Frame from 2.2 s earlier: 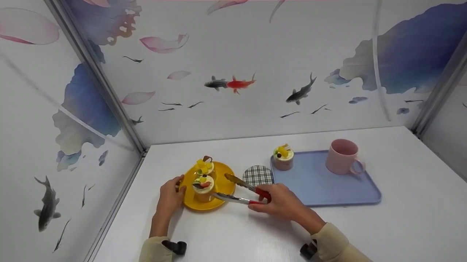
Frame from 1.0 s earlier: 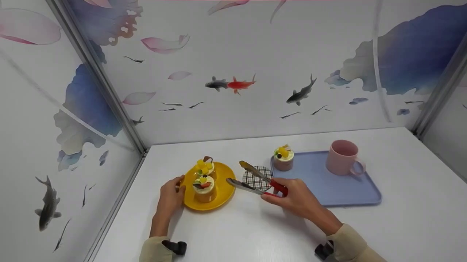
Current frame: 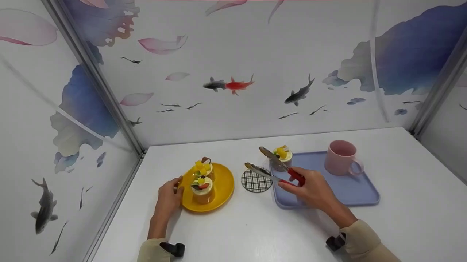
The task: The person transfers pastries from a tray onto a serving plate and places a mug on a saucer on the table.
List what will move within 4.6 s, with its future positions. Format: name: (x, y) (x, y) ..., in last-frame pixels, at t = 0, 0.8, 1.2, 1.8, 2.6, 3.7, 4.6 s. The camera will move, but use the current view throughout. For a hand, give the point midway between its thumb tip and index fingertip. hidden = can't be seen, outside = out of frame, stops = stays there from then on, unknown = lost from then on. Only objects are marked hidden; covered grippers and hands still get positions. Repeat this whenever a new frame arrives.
metal tongs with red handles: (282, 174) (295, 165) (298, 165) (299, 167) (301, 171) stops
right hand: (286, 181) (298, 171) (301, 171) (302, 173) (301, 178) stops

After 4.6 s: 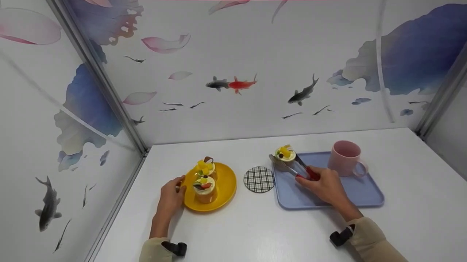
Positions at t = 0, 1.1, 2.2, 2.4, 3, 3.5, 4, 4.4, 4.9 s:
metal tongs with red handles: (302, 171) (302, 170) (300, 170) (300, 170) (297, 170) (293, 172) (289, 174) (284, 176) (280, 178)
round pastry with fruit topping: (285, 157) (284, 156) (283, 155) (282, 155) (279, 156) (275, 157) (270, 159) (266, 161) (261, 163)
right hand: (302, 177) (302, 174) (301, 173) (300, 174) (296, 174) (293, 177) (289, 179) (285, 180) (281, 183)

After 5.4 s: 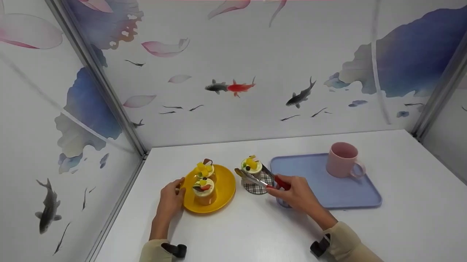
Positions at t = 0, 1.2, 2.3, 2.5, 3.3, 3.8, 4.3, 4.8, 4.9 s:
metal tongs with red handles: (271, 181) (252, 185) (244, 189) (246, 190) (247, 194) (252, 193) (268, 190) (285, 186) (289, 186)
round pastry with fruit topping: (252, 167) (232, 173) (220, 178) stops
left hand: (188, 183) (188, 184) (188, 184) (188, 183) (188, 184) (188, 184) (186, 182) (182, 175) (182, 173)
right hand: (272, 185) (253, 192) (247, 197) (249, 198) (248, 202) (256, 201) (271, 193) (288, 189) (291, 190)

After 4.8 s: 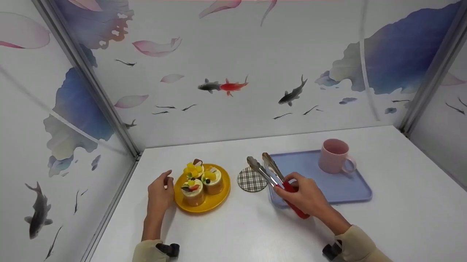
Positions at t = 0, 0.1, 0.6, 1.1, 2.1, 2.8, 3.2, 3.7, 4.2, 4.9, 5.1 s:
metal tongs with red handles: (279, 183) (283, 183) (292, 184) (303, 189) (332, 201) (339, 207) stops
left hand: (177, 175) (176, 173) (188, 165) (210, 161) (237, 172) (254, 178) (253, 181) stops
right hand: (282, 186) (285, 186) (295, 186) (306, 191) (335, 204) (343, 213) (344, 215) (353, 192) (357, 163) (346, 162) (347, 162)

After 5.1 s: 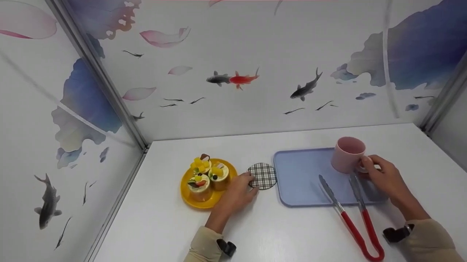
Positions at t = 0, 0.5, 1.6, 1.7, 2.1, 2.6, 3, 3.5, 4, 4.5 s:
pink mug: (348, 154) (345, 155) (347, 149) (346, 149) (339, 149) (331, 148) (317, 149) (303, 152) (290, 153) (282, 155)
right hand: (362, 162) (361, 162) (362, 156) (361, 155) (354, 156) (348, 154) (333, 154) (317, 155) (305, 157) (296, 157)

